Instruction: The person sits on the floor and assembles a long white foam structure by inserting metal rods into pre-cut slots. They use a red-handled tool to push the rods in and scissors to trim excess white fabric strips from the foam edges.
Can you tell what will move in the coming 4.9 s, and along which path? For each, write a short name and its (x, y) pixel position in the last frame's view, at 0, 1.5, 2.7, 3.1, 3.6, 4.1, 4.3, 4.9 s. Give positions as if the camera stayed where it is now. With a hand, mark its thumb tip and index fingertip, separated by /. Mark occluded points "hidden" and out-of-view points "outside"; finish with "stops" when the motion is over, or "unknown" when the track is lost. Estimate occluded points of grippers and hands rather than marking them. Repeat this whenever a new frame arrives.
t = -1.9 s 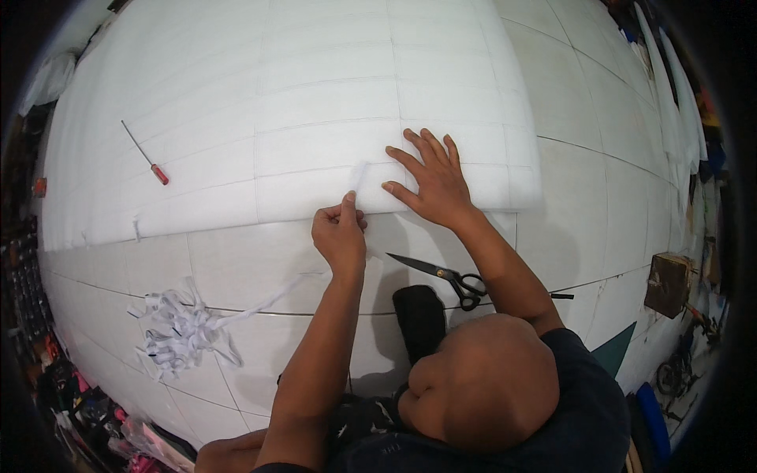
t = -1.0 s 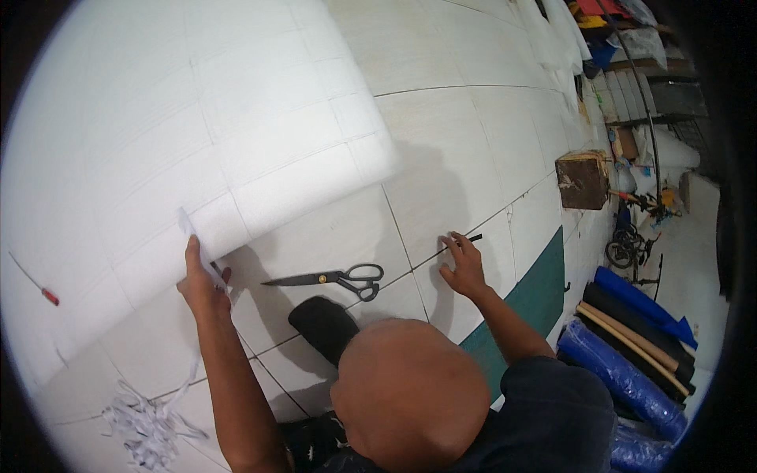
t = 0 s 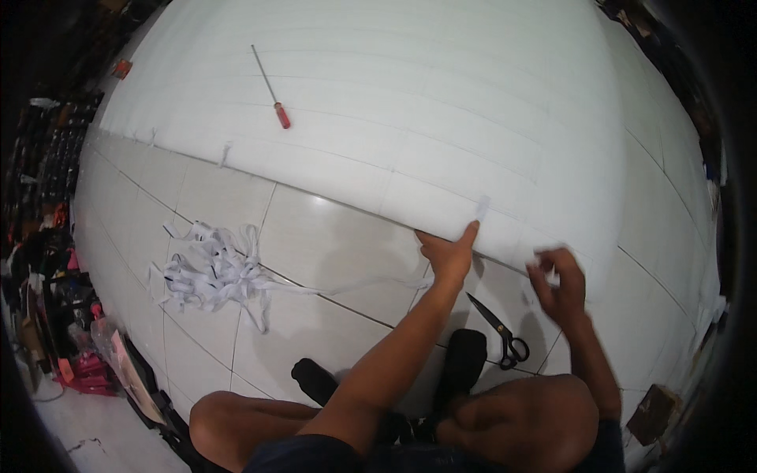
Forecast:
long red-handled screwdriver: (271, 91) (615, 254) (573, 265) (548, 226) (512, 203) (526, 214) (530, 215) (583, 242)
long white fabric strip: (479, 219) (480, 215) (483, 213) (480, 213) (467, 239) (466, 236) (466, 233) (463, 219)
left hand: (474, 225)/(427, 219) (475, 221)/(428, 221) (478, 223)/(425, 226) (477, 223)/(422, 227) (459, 210)/(449, 217) (459, 207)/(448, 206) (459, 208)/(447, 202) (445, 200)/(440, 188)
right hand: (526, 271)/(535, 258) (655, 310)/(657, 287) (636, 303)/(629, 279) (607, 221)/(603, 203) (547, 186)/(560, 186) (557, 182)/(564, 182) (562, 181)/(565, 180) (574, 190)/(570, 182)

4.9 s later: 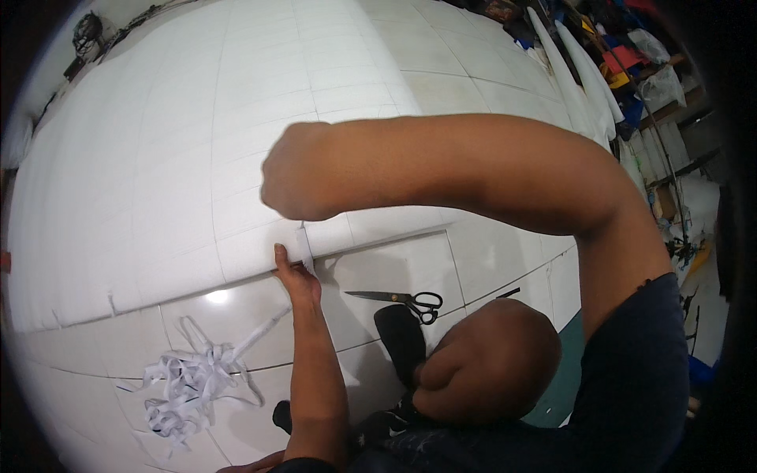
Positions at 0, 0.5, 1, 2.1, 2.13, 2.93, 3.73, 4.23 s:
long red-handled screwdriver: (303, 223) (424, 117) (483, 223) (495, 226) stops
long white fabric strip: (304, 246) (307, 251) (297, 260) (308, 283) (307, 288) (288, 283) (302, 248) (302, 245)
left hand: (279, 244)/(277, 236) (271, 241)/(282, 238) (270, 249)/(281, 248) (292, 227)/(283, 265) (290, 230)/(283, 266) (301, 259)/(296, 228) (296, 255)/(294, 229) (295, 255)/(289, 249)
right hand: (303, 193)/(306, 187) (552, 132)/(540, 108) (484, 256)/(493, 247) (307, 290)/(307, 290) (305, 289)/(307, 290) (315, 304)/(318, 301) (313, 254)/(317, 246) (310, 251)/(312, 243)

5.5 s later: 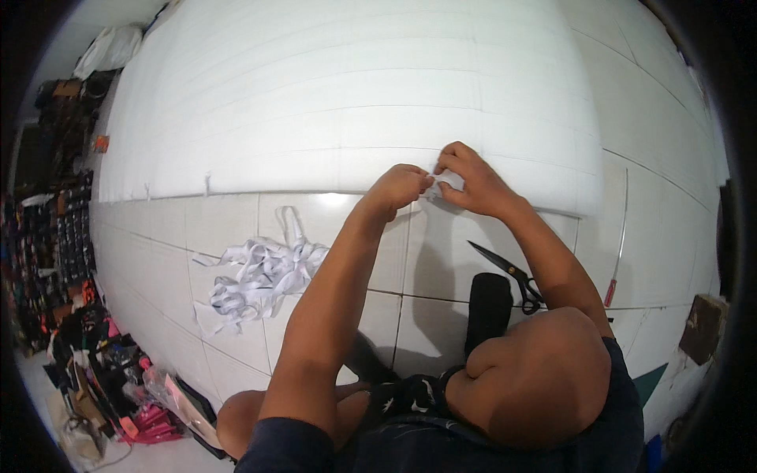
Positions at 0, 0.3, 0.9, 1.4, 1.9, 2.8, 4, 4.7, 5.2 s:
long white fabric strip: (433, 182) (434, 187) (440, 186) (434, 182) (430, 177) (426, 179) (433, 179) (429, 186) (416, 190)
left hand: (430, 180)/(429, 190) (430, 182)/(429, 192) (426, 178)/(417, 181) (420, 169)/(413, 176) (426, 182)/(425, 182) (422, 179)/(411, 183) (423, 171)/(424, 174) (407, 185)/(396, 193) (408, 208)/(392, 205)
right hand: (444, 188)/(444, 173) (444, 191)/(446, 177) (452, 178)/(455, 175) (447, 197)/(451, 190) (427, 178)/(424, 169) (430, 181)/(416, 173) (437, 178)/(433, 172) (444, 186)/(447, 181) (534, 250)/(543, 245)

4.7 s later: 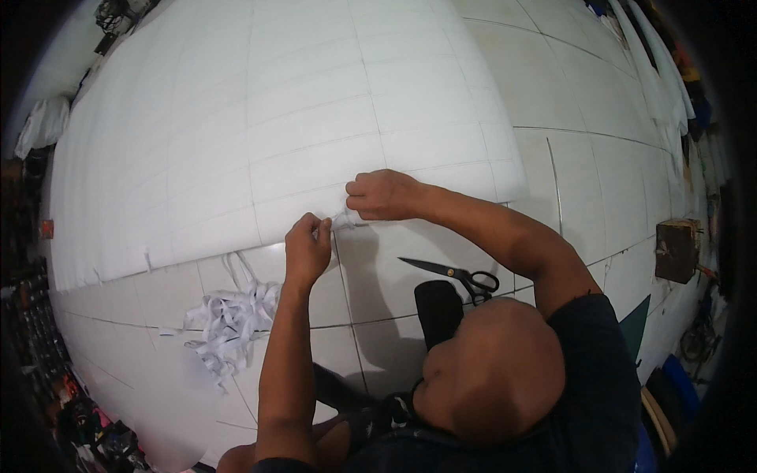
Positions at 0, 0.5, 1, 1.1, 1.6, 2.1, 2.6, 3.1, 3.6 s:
black tailor scissors: (454, 273) (454, 273) (451, 272) (451, 274) (462, 278) (384, 276) (449, 265) (493, 276) (489, 265)
long white fabric strip: (343, 219) (333, 225) (322, 221) (322, 224) (321, 222) (317, 225) (219, 272) (267, 289) (267, 289)
large white foam sheet: (278, 124) (278, 124) (278, 124) (278, 124) (278, 124) (278, 124) (278, 124) (278, 124) (380, 99)
left hand: (327, 220)/(319, 230) (332, 242)/(318, 242) (298, 228)/(293, 229) (298, 229)/(293, 227) (295, 227)/(291, 221) (293, 228)/(290, 227) (207, 275)/(199, 270) (420, 223)/(426, 179) (423, 190)/(418, 173)
right hand: (362, 212)/(363, 206) (467, 247)/(474, 239) (492, 301)/(494, 279) (486, 302)/(488, 281) (486, 312)/(491, 301) (425, 311)/(434, 317) (456, 300)/(470, 287) (507, 300)/(511, 289) (503, 184)/(500, 196)

